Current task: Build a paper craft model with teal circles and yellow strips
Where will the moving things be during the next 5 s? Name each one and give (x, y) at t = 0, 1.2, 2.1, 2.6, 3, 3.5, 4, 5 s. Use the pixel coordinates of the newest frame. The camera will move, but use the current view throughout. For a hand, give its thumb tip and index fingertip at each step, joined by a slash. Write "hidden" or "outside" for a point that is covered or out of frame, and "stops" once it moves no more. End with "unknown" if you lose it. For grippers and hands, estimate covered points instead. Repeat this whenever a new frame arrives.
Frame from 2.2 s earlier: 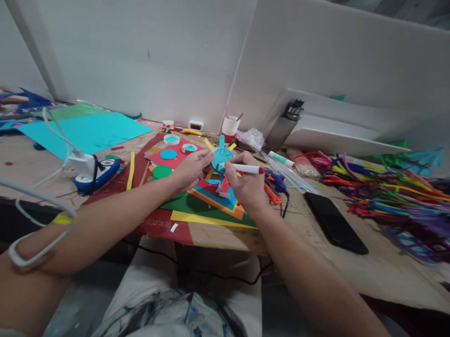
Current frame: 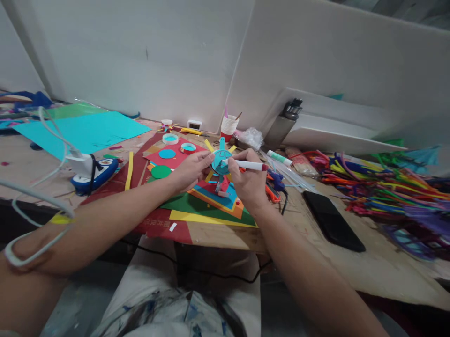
white marker with red end: (247, 165) (247, 165) (261, 160) (248, 164) (246, 165) (251, 162) (261, 156) (250, 159)
paper craft model with teal disc and yellow strips: (222, 165) (223, 165) (222, 164) (222, 163) (222, 164) (222, 165) (219, 156) (214, 153)
left hand: (220, 153)/(220, 160) (221, 154)/(221, 161) (217, 153)/(220, 157) (218, 153)/(218, 157) (218, 153)/(218, 157) (218, 155)/(220, 157) (209, 147)/(210, 151) (207, 145)/(204, 148)
right hand: (230, 158)/(234, 164) (229, 158)/(233, 164) (242, 151)/(243, 156) (231, 157)/(234, 162) (229, 158)/(233, 163) (234, 154)/(236, 159) (247, 147)/(249, 149) (236, 151)/(235, 152)

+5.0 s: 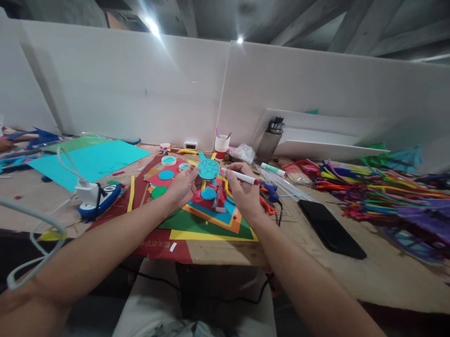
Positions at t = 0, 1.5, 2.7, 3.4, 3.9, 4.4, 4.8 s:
left hand: (202, 166)/(200, 168) (208, 167)/(209, 172) (212, 171)/(213, 175) stops

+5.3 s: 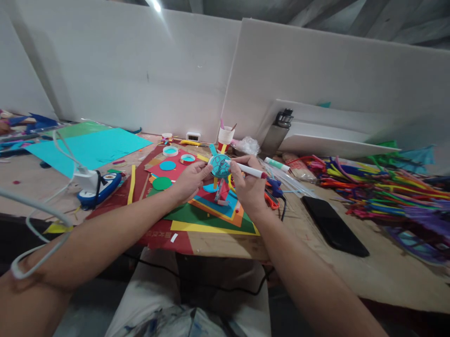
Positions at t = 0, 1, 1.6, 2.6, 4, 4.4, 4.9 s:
white marker with red end: (249, 169) (247, 170) (249, 168) (249, 169) (242, 170) (241, 171) (263, 163)
right hand: (233, 162)/(233, 164) (232, 162)/(232, 165) (235, 161)/(235, 163) (234, 161)/(234, 163) (225, 164)/(227, 166) (224, 166)/(225, 168) (248, 153)/(247, 157)

